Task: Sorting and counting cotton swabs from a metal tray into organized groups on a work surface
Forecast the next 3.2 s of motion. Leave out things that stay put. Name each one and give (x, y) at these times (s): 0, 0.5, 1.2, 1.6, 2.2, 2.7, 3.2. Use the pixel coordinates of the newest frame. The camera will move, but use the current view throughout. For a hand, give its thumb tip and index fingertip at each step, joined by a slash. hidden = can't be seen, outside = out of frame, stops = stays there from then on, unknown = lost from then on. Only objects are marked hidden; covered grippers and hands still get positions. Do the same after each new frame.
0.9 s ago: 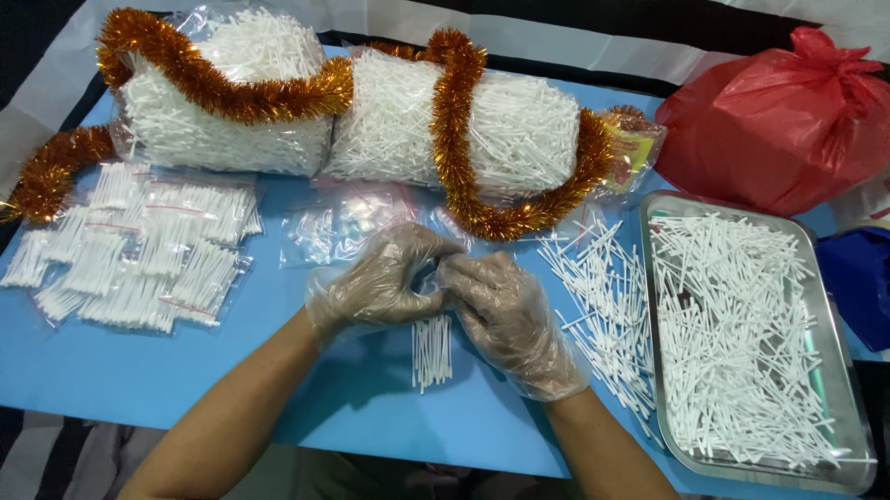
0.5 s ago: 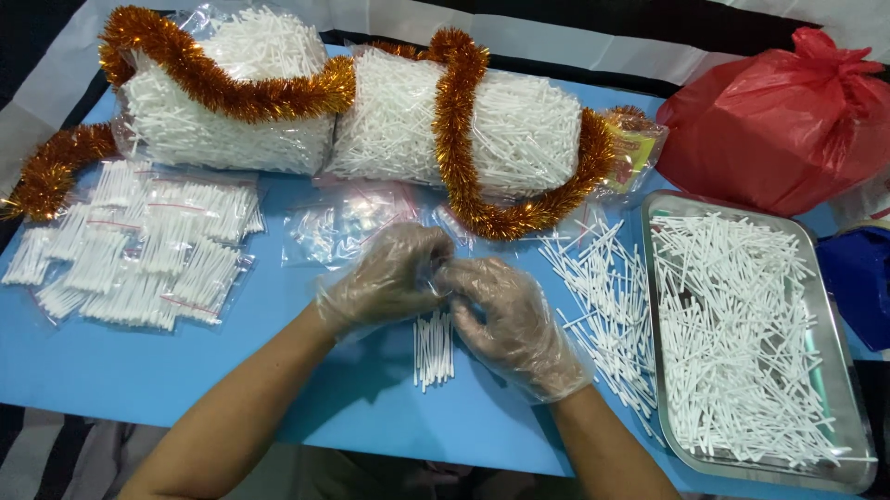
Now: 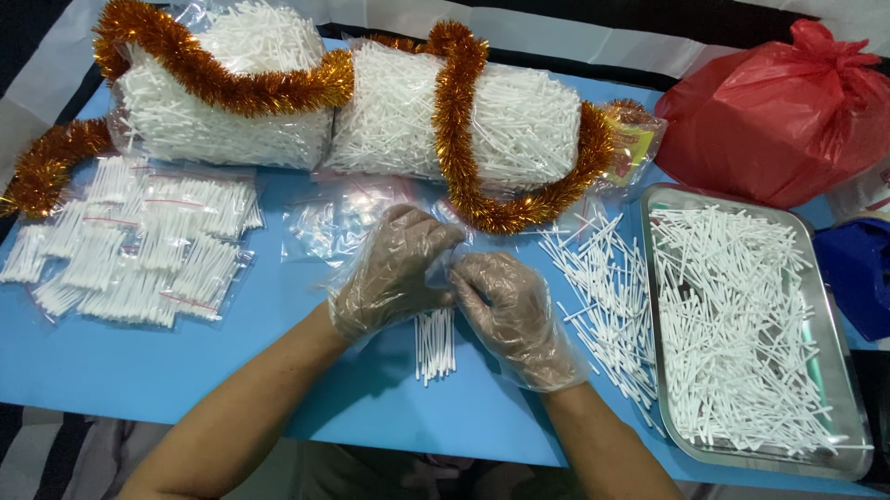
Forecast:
small clear zip bag: (444, 269) (443, 256) (435, 255) (436, 254) (438, 252) (446, 261) (441, 253)
small bunch of white cotton swabs: (439, 343) (439, 343) (444, 320) (447, 314) (488, 282) (462, 255) (441, 246)
left hand: (456, 298)/(459, 245) (465, 276)/(451, 228) (460, 277)/(448, 221) (459, 278)/(448, 218) (461, 279)/(452, 213) (468, 285)/(463, 222) (469, 278)/(453, 224)
right hand: (443, 271)/(444, 280) (430, 343)/(454, 329) (477, 356)/(462, 351) (472, 323)/(467, 333) (499, 304)/(494, 313) (481, 261)/(483, 294) (458, 246)/(457, 229)

